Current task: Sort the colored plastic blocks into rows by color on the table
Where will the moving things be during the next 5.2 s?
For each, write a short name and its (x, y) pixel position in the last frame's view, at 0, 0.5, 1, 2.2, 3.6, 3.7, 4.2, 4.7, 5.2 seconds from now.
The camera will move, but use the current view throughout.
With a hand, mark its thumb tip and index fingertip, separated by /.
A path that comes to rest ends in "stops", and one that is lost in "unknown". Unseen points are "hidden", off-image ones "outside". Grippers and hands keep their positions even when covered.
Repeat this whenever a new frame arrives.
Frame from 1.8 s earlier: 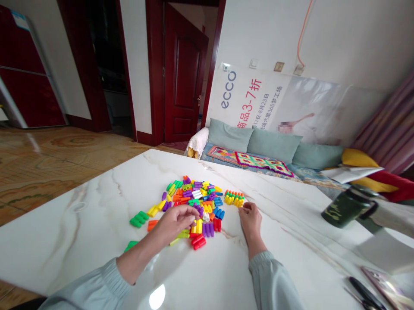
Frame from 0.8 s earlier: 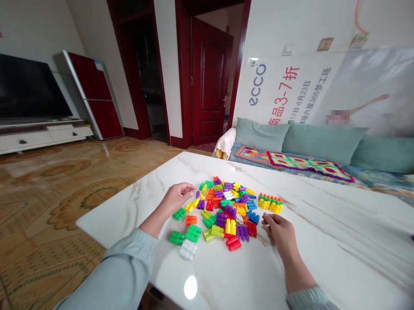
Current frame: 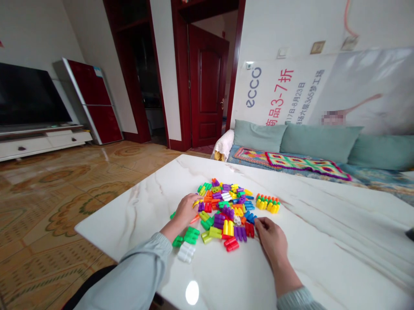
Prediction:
purple plastic block: (228, 212) (228, 212) (228, 212) (228, 211) (269, 216) (268, 213) (263, 210) stops
purple plastic block: (219, 221) (219, 221) (219, 221) (219, 221) (219, 221) (219, 221) (219, 221) (219, 221) (220, 211)
left hand: (196, 205)/(204, 199) (198, 206)/(203, 206) (213, 217)/(218, 210) (227, 229)/(234, 219) (223, 215)/(228, 213) (221, 214)/(226, 212) (218, 208)/(222, 206) (213, 215)/(218, 211) (216, 212)/(220, 205)
right hand: (256, 219)/(255, 224) (257, 219)/(255, 223) (256, 219)/(254, 224) (255, 221)/(252, 223) (271, 219)/(271, 217) (271, 218)/(271, 215) (267, 213)/(267, 210) (270, 213)/(273, 211) (269, 211)/(269, 210)

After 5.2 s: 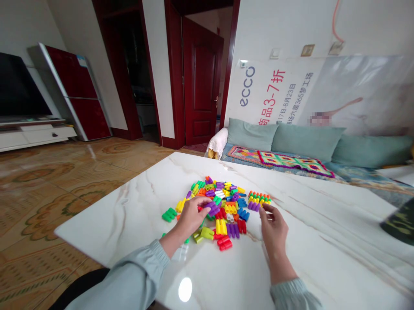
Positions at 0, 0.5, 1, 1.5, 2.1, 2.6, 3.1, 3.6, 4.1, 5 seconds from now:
purple plastic block: (213, 208) (226, 212) (271, 214) (265, 209) stops
purple three-peg block: (233, 230) (233, 230) (233, 230) (233, 230) (233, 230) (228, 233) (230, 225) (228, 225) (226, 227) (224, 229)
yellow plastic block: (221, 226) (221, 226) (221, 226) (221, 226) (221, 226) (216, 224) hidden hidden hidden (206, 207)
left hand: (209, 209)/(213, 203) (217, 218)/(218, 211) (215, 214)/(217, 209) (213, 215)/(217, 211) (224, 253)/(230, 241) (216, 235)/(220, 237) (217, 235)/(220, 239) (215, 230)/(220, 235) (214, 221)/(220, 221) (212, 211)/(211, 202)
right hand: (261, 207)/(261, 207) (231, 214)/(228, 209) (276, 217)/(274, 213) (270, 212)/(270, 208) (270, 209)/(271, 207) (230, 241)/(224, 225) (233, 222)/(231, 227) (234, 223)/(229, 222) (231, 225)/(227, 222) (233, 220)/(230, 217)

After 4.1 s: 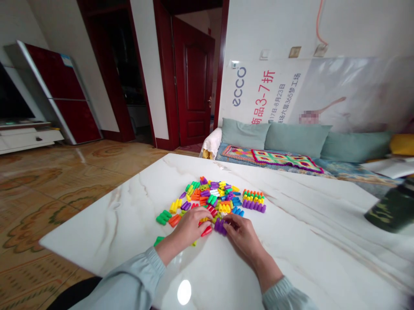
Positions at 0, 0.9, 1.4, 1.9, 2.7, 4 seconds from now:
yellow plastic block: hidden (200, 208) (189, 194) hidden hidden hidden
green plastic block piece: (193, 187) (193, 187) (193, 187) (197, 186) (204, 184) (223, 207)
left hand: (208, 222)/(214, 221) (206, 211)/(205, 202) (188, 199)/(193, 186) unknown
right hand: (226, 224)/(222, 222) (227, 219)/(224, 217) (231, 215)/(228, 216) (229, 215)/(225, 216) (229, 215)/(224, 216) (229, 210)/(232, 206)

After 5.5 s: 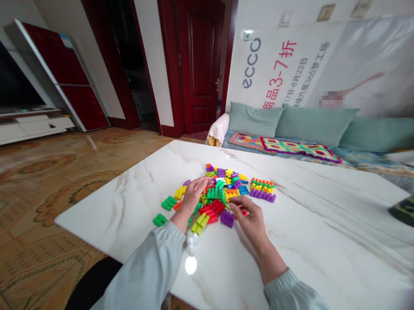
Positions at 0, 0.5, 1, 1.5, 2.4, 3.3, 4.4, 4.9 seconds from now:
blue plastic block: hidden hidden hidden hidden hidden (244, 202) (239, 204) (239, 212)
left hand: (208, 179)/(212, 179) (195, 174)/(201, 177) (199, 175)/(204, 179) (198, 175)/(203, 179) (198, 174)/(203, 179) (215, 194)/(218, 188) (215, 189)/(217, 191) (214, 187)/(215, 190)
right hand: (233, 203)/(230, 202) (242, 200)/(240, 199) stops

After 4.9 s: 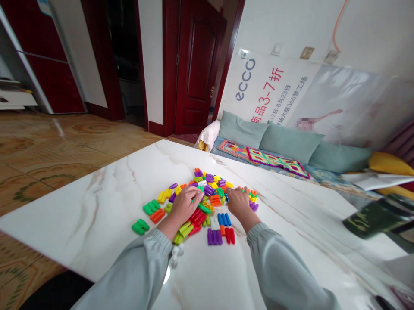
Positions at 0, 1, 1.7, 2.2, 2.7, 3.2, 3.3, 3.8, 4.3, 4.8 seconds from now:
blue plastic block: (227, 198) (253, 200) (241, 211) (241, 207) stops
blue plastic block: (224, 220) (224, 220) (224, 220) (224, 220) (224, 220) (222, 219) (223, 218) (222, 220) (221, 218) (224, 208)
right hand: (231, 199)/(226, 194) (253, 200)/(254, 201) (246, 212)/(246, 206) (246, 208)/(244, 204) (246, 209)/(245, 204) (226, 212)/(229, 212) (223, 217)/(227, 214) (225, 218)/(225, 213) (222, 226)/(222, 213) (221, 211)/(224, 211)

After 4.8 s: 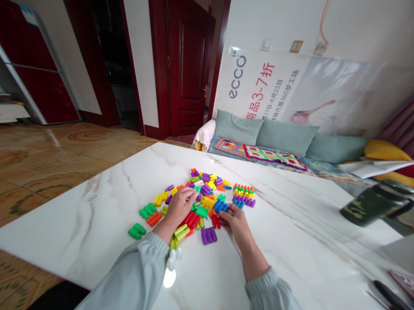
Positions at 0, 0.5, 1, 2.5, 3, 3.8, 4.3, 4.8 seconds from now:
blue plastic block: (221, 207) (217, 202) (216, 204) (250, 209) stops
left hand: (198, 193)/(200, 195) (208, 209)/(208, 206) (207, 209)/(207, 203) (204, 206)/(205, 209) (203, 205)/(205, 209) (197, 202)/(200, 191) stops
right hand: (218, 210)/(221, 209) (216, 206)/(218, 204) (215, 208)/(216, 204) (256, 212)/(254, 208) (255, 212)/(254, 206) (215, 213)/(213, 206) (211, 215)/(209, 209) (213, 214)/(208, 211)

